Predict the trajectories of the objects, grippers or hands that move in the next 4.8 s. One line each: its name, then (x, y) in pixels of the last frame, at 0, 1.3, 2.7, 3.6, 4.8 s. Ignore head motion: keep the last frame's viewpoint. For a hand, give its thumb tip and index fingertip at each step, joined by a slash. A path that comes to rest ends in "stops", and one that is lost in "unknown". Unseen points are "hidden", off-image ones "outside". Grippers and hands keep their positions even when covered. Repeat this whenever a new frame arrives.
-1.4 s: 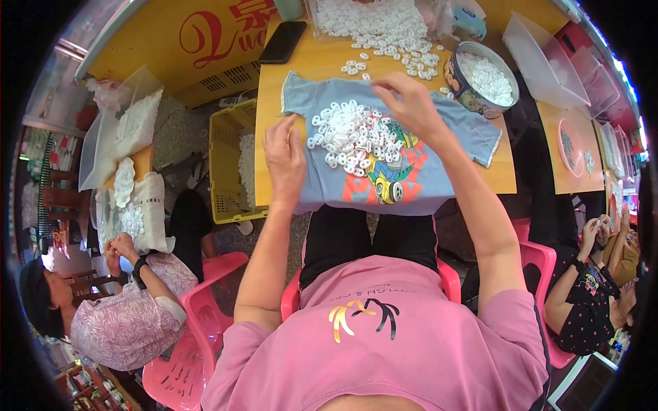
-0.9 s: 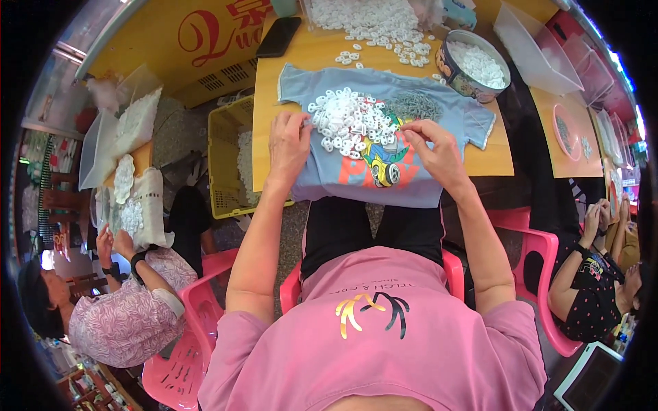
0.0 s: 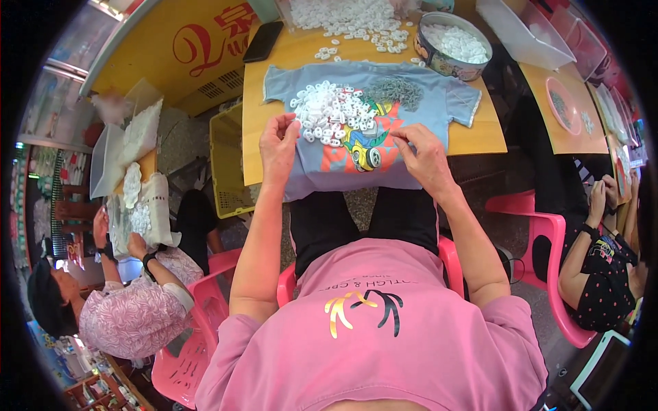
small white plastic insert: hidden hidden (369, 129) (366, 134) (364, 149)
left hand: (297, 121)/(297, 119) (338, 154)/(340, 143) (367, 136)/(366, 128) (360, 146)/(362, 135) (361, 150)/(362, 148)
right hand: (400, 140)/(399, 133) (380, 126)/(380, 121) (377, 135)/(377, 137) (368, 139)/(368, 145) (410, 112)/(411, 108)

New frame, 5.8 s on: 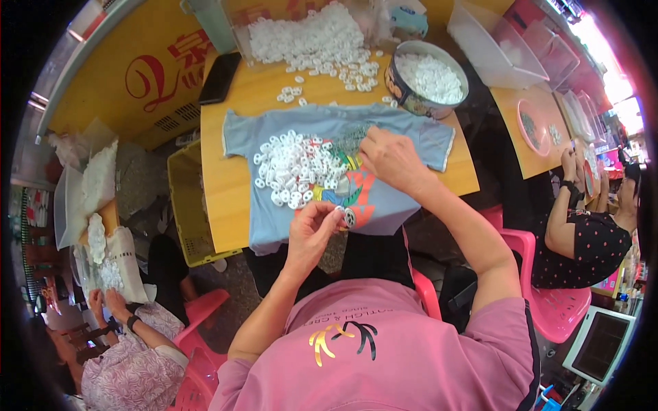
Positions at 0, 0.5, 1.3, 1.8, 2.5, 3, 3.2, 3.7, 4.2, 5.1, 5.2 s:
small white plastic insert: (339, 210) (337, 204) (363, 168) (355, 168) (327, 191) (329, 189) (327, 186) (329, 186) (324, 191) (324, 186) (327, 182)
left hand: (337, 213)/(336, 210) (336, 206)/(336, 206) (361, 171)/(362, 168) (353, 168)/(354, 167) (325, 193)/(326, 190) (325, 191)/(326, 190) (323, 189)/(326, 189) (327, 191)/(327, 190) (324, 197)/(323, 193) (326, 193)/(324, 192) (326, 187)/(325, 188)
right hand: (363, 153)/(369, 150) (366, 170)/(373, 163) (369, 163)/(366, 165) (374, 162)/(369, 161) (361, 165)/(363, 160) (352, 158)/(355, 155) (358, 158)/(360, 154) (343, 179)/(337, 177) (338, 183)/(330, 183) (334, 185)/(329, 182) (336, 182)/(331, 177)

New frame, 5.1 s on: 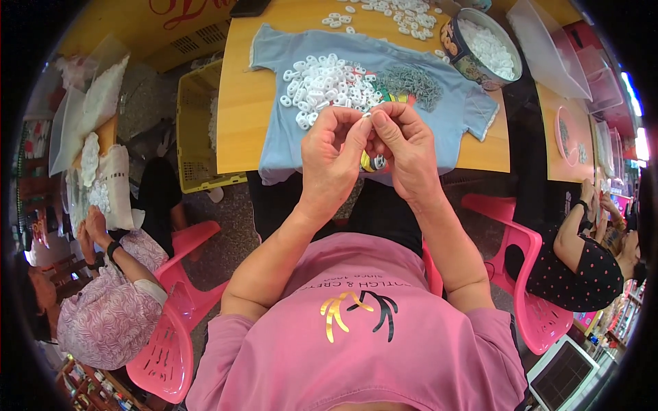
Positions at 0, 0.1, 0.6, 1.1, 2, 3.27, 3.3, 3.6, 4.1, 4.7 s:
small white plastic insert: (367, 115) (371, 112) (368, 139) (358, 152) (328, 133) (353, 129) stops
left hand: (370, 123)/(365, 122) (371, 117)/(367, 118) (366, 142)/(365, 144) (355, 158)/(353, 161) (327, 141)/(328, 139) (353, 133)/(348, 136) (353, 133)/(348, 136) (352, 133)/(346, 137) (351, 132)/(349, 135) (349, 133)/(346, 131)
right hand: (379, 116)/(372, 113) (382, 114)/(375, 109) (383, 138)/(387, 134) (365, 156)/(366, 158) (366, 113)/(362, 114) (379, 124)/(373, 117) (379, 124)/(373, 117) (375, 123)/(372, 118) (366, 128)/(365, 119) (364, 128)/(359, 119)

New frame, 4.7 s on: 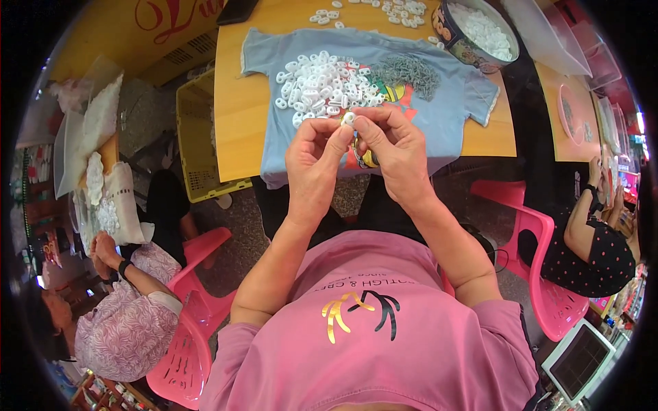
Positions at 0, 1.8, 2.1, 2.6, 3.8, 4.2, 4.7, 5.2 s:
white oval two-hole plastic shell: (349, 118) (329, 132) hidden hidden hidden hidden hidden hidden
small white plastic insert: hidden hidden hidden hidden (345, 165) (335, 172) (313, 163) (346, 134)
left hand: (346, 130)/(343, 128) (308, 150)/(307, 135) (324, 150)/(326, 138) (334, 151)/(337, 137) (342, 170)/(343, 162) (331, 174)/(331, 168) (309, 166)/(309, 160) (342, 138)/(339, 133)
right hand: (361, 123)/(355, 115) (341, 133)/(342, 124) (374, 110)/(375, 104) (359, 107)/(364, 100) (358, 171)/(359, 164) (402, 108)/(403, 103) (396, 110)/(402, 104) (389, 115)/(382, 107)

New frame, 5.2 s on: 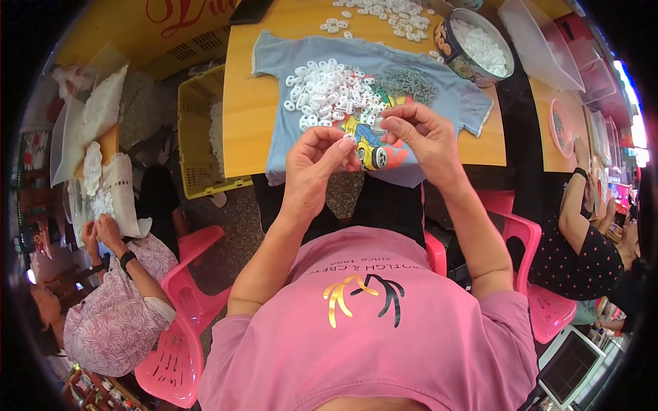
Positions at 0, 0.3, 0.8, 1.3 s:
small white plastic insert: (351, 138) (366, 131) (376, 131) (378, 142)
left hand: (347, 141)/(343, 136) (363, 133)/(359, 130) (374, 136)/(368, 131) (377, 145)/(374, 145)
right hand: (391, 122)/(384, 114) (384, 130)/(374, 126) (389, 133)/(382, 126) (388, 144)/(387, 142)

